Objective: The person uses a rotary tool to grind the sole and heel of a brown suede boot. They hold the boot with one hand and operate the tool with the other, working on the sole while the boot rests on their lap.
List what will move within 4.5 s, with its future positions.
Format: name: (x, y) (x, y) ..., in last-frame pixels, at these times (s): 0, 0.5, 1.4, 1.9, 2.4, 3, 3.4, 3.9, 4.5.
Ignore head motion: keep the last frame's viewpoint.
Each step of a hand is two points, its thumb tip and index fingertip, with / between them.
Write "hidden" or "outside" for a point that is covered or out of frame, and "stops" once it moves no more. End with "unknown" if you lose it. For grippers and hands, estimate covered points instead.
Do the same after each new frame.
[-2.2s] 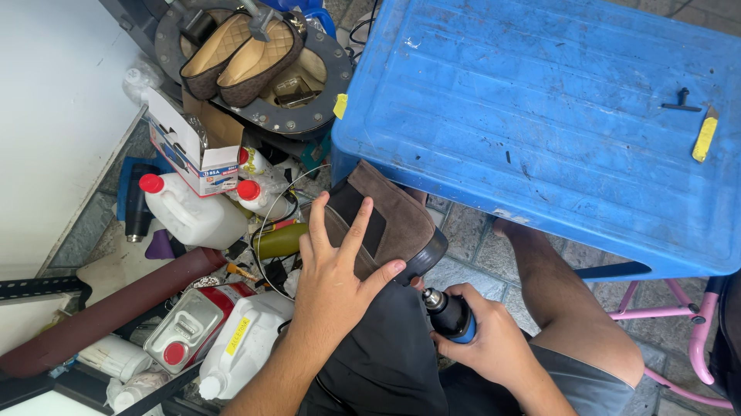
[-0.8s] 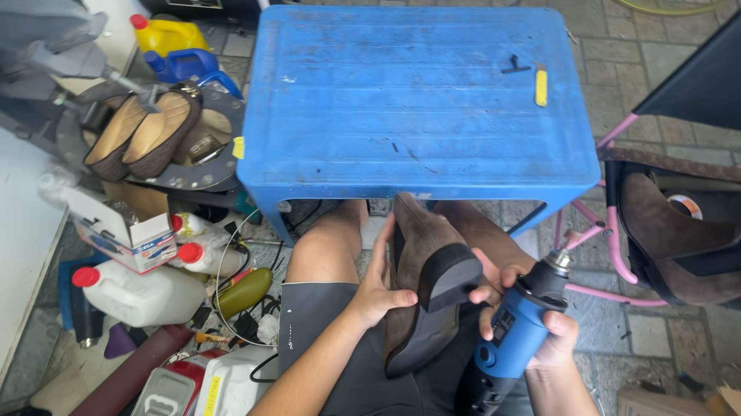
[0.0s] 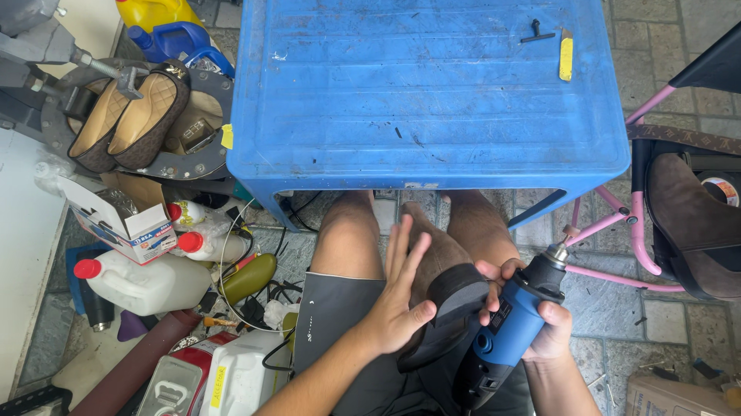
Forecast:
brown suede boot: (440, 291) (433, 297) (439, 278) (443, 309) (439, 306) (432, 304) stops
blue and black rotary tool: (513, 327) (526, 320) (552, 330) (579, 340) (561, 332) (554, 331) (552, 336) (556, 329) (549, 334)
left hand: (433, 310)/(421, 233) (448, 323)/(466, 241) (459, 305)/(471, 248) (476, 326)/(478, 267) (474, 329)/(478, 267) (470, 329)/(470, 266) stops
right hand: (548, 308)/(508, 275) (548, 299)/(517, 266) (526, 352)/(536, 307) (553, 359)/(561, 310) (539, 353)/(545, 303) (527, 353)/(534, 308) (527, 357)/(534, 310) (528, 351)/(536, 304) (525, 357)/(532, 310)

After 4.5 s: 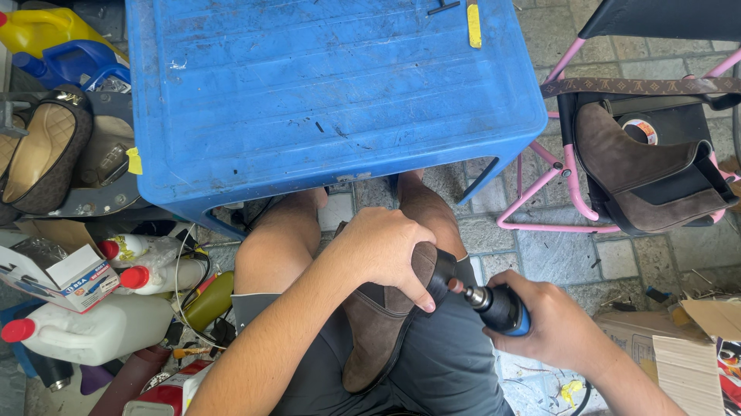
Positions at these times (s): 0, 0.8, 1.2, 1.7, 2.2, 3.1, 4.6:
left hand: (424, 317)/(420, 251) (424, 315)/(418, 252) (423, 315)/(420, 251) (423, 314)/(419, 249) (423, 313)/(419, 248) (422, 314)/(419, 250) (454, 244)/(422, 246)
right hand: (483, 336)/(485, 289) (488, 325)/(489, 281) (484, 328)/(487, 281) (482, 329)/(485, 283) (483, 334)/(484, 288) (483, 326)/(484, 280) (493, 328)/(501, 280)

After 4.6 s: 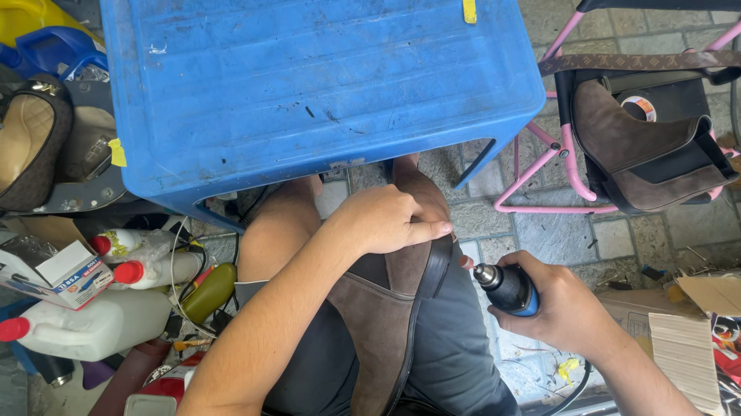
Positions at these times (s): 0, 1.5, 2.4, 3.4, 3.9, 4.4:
brown suede boot: (386, 300) (378, 301) (381, 302) (364, 264) (378, 256) (365, 258)
blue and black rotary tool: (512, 290) (488, 307) (490, 304) (481, 286) (474, 288) (469, 292)
left hand: (449, 231)/(418, 236) (442, 233)/(407, 240) (442, 232)/(414, 240) (394, 204)/(368, 221) (396, 205)/(370, 215) (412, 281)/(384, 210)
right hand: (489, 314)/(496, 267) (474, 325)/(478, 282) (473, 328)/(476, 285) (522, 254)/(474, 249) (510, 256)/(464, 242) (504, 268)/(454, 241)

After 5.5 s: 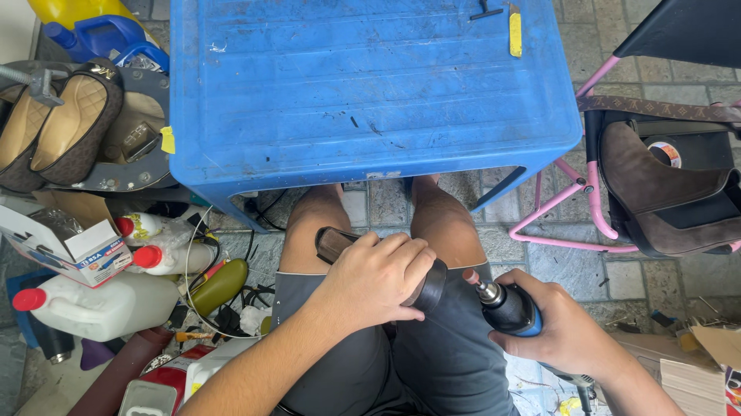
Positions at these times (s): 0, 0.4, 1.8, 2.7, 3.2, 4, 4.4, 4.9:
blue and black rotary tool: (514, 310) (515, 312) (501, 313) (493, 322) (490, 329) (488, 330) (499, 307) (490, 328)
left hand: (420, 323)/(426, 257) (422, 335)/(430, 267) (405, 323)/(425, 261) stops
right hand: (491, 339)/(490, 292) (494, 341)/(491, 299) (481, 344)/(478, 299) (477, 355)/(474, 303) (477, 359)/(472, 310) (477, 360)/(470, 309) (482, 339)/(475, 296) (478, 361)/(471, 314)

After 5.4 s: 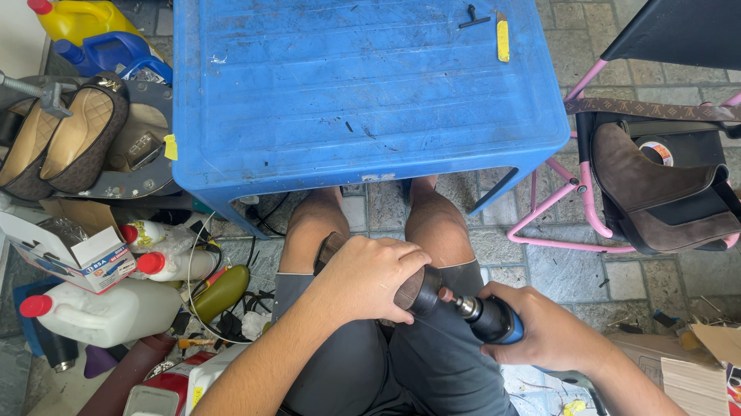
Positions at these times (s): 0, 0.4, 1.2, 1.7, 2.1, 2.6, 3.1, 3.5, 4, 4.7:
blue and black rotary tool: (496, 320) (501, 316) (507, 299) (506, 301) (503, 308) (505, 309) (508, 297) (508, 303) (505, 305) (505, 296)
left hand: (407, 323)/(423, 261) (410, 322)/(424, 258) (424, 314)/(427, 247) stops
right hand: (479, 356)/(474, 310) (485, 350)/(478, 306) (488, 327)/(489, 278) (488, 333)/(487, 284) (486, 336)/(483, 288) (490, 340)/(485, 291) (493, 327)/(487, 279) (493, 332)/(486, 281) (492, 336)/(484, 285) (491, 327)/(486, 280)

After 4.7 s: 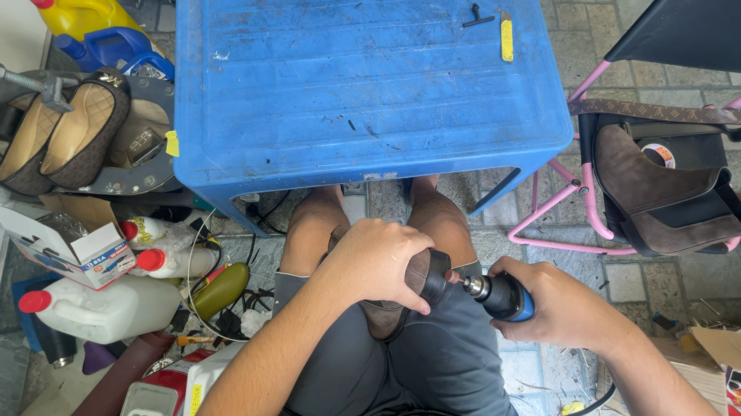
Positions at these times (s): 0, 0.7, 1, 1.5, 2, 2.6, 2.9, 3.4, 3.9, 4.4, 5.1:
brown suede boot: (394, 284) (393, 284) (393, 285) (393, 283) (388, 275) (387, 272) (381, 270) (380, 281) (375, 260) stops
blue and black rotary tool: (505, 297) (501, 308) (504, 308) (506, 297) (539, 317) (477, 307) (471, 310) (467, 314) (498, 330) (483, 325) (479, 332)
left hand: (422, 312)/(426, 248) (422, 312)/(426, 246) (421, 312)/(427, 247) (421, 313)/(424, 248) (397, 321)/(426, 258) (410, 333)/(434, 264) (431, 303)/(426, 269) (384, 326)/(416, 272) (392, 296)/(407, 265) (397, 304)/(414, 260) (399, 300)/(413, 255)
right hand: (491, 328)/(486, 281) (489, 338)/(481, 289) (490, 337)/(482, 288) (489, 330)/(483, 281) (525, 331)/(500, 287) (502, 289)/(463, 264) (492, 294)/(457, 267) (486, 298)/(452, 271) (480, 361)/(475, 310) (459, 355)/(463, 305) (457, 361)/(459, 312)

